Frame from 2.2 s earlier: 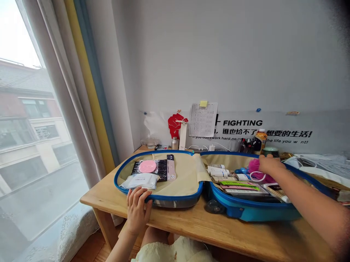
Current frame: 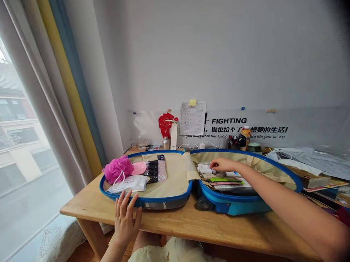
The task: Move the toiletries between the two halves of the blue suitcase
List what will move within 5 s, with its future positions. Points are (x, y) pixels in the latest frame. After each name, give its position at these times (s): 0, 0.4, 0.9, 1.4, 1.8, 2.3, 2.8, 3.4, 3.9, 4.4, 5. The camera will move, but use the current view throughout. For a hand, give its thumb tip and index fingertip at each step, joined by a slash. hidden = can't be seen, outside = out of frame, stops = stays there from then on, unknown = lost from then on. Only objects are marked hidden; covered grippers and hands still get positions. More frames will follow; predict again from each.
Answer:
slim green toiletry packet: (225, 183) (225, 183) (220, 180) (218, 175) (177, 165) (152, 183) (157, 184) stops
pink and green toiletry packet: (224, 185) (224, 185) (224, 185) (224, 185) (224, 185) (224, 185) (224, 185) (218, 181) (219, 182) (189, 182) (157, 182)
right hand: (210, 171)/(211, 170) (229, 184)/(223, 177) (232, 184)/(227, 177) (227, 177)/(226, 172) (187, 166)/(184, 163) (158, 184)/(157, 182) (184, 159)/(184, 158) (228, 186)/(227, 180) (230, 188)/(230, 183) unknown

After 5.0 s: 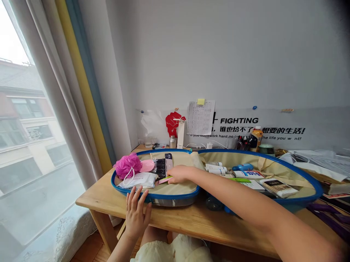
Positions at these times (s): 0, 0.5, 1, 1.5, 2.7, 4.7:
lime green comb packet: (241, 180) (241, 180) (232, 181) (232, 180) (167, 183) (167, 182)
long white box: (253, 186) (253, 186) (253, 186) (253, 186) (253, 186) (246, 170)
right hand: (168, 184)/(169, 180) (200, 163)/(197, 162) (240, 184)/(233, 179) (242, 185)/(238, 181) (171, 179)/(168, 176) (269, 171)/(251, 161)

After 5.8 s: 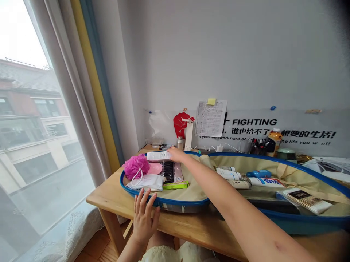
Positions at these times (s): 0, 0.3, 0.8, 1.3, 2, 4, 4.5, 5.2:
black cylindrical case: (271, 206) (268, 205) (264, 205) (262, 189) (164, 165) (165, 172) stops
pack of cotton swabs: (306, 200) (306, 200) (306, 200) (306, 200) (306, 200) (286, 186) (195, 155) (183, 167)
right hand: (165, 159)/(166, 154) (188, 152)/(185, 148) (284, 212)/(267, 204) (287, 196)/(270, 187) (173, 170)/(173, 161) (284, 191)/(272, 173) (197, 164)/(188, 146) (203, 155)/(198, 147)

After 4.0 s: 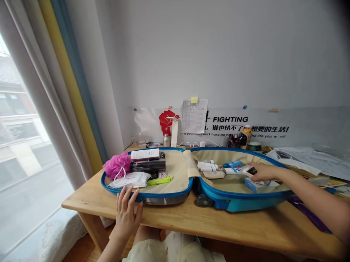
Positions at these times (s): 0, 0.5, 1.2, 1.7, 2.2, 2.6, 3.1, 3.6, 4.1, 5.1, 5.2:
pack of cotton swabs: (250, 171) (176, 149) (165, 161) stops
small blue and white box: (260, 186) hidden hidden (258, 184) (249, 170) (184, 168) (155, 185) stops
cream cosmetic tube: (213, 175) (213, 175) (213, 175) (213, 175) (213, 175) (213, 175) (213, 175) (213, 175) (213, 175) (204, 156) (203, 154)
right hand: (250, 176)/(242, 162) (180, 159)/(172, 142) (186, 150)/(182, 143) (269, 190)/(253, 180) (256, 173)/(245, 162) (186, 168)/(180, 160) (157, 189)/(157, 180) (204, 161)/(206, 162) (222, 180)/(219, 174) unknown

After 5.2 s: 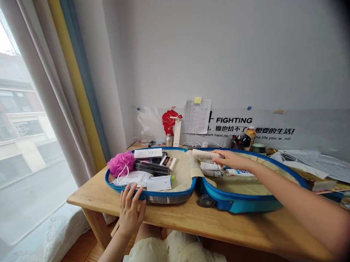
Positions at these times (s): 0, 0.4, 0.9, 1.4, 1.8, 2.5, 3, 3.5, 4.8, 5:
cream cosmetic tube: (207, 154) (164, 171) (160, 173) stops
small white bottle: (211, 173) (211, 173) (211, 173) (211, 173) (209, 173) (171, 154) (155, 155) (156, 153) (156, 169) (156, 169)
right hand: (211, 159)/(208, 157) (170, 173)/(168, 172) (167, 172)/(163, 168) (184, 152)/(178, 151) (214, 178)/(213, 174) (176, 157)/(176, 159) (157, 160)/(159, 157) (160, 156)/(160, 159) (161, 172)/(162, 166) (162, 175)/(162, 170)

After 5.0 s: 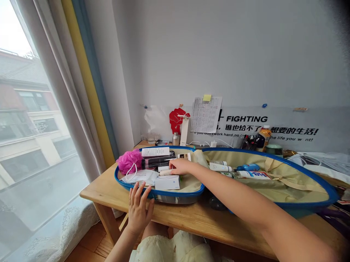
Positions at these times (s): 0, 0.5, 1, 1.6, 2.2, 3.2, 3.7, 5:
white squeeze tube: (220, 167) (220, 167) (215, 167) (214, 148) (167, 172) stops
small pale bottle with white cap: (220, 163) (220, 163) (220, 163) (220, 163) (220, 163) (216, 163) (189, 156) (164, 169)
right hand: (170, 174)/(170, 169) (191, 144)/(192, 148) (215, 167)/(216, 164) (213, 156)/(214, 154) (174, 174)/(168, 172) (213, 164)/(214, 161) (191, 158)/(186, 154) (212, 164)/(213, 162)

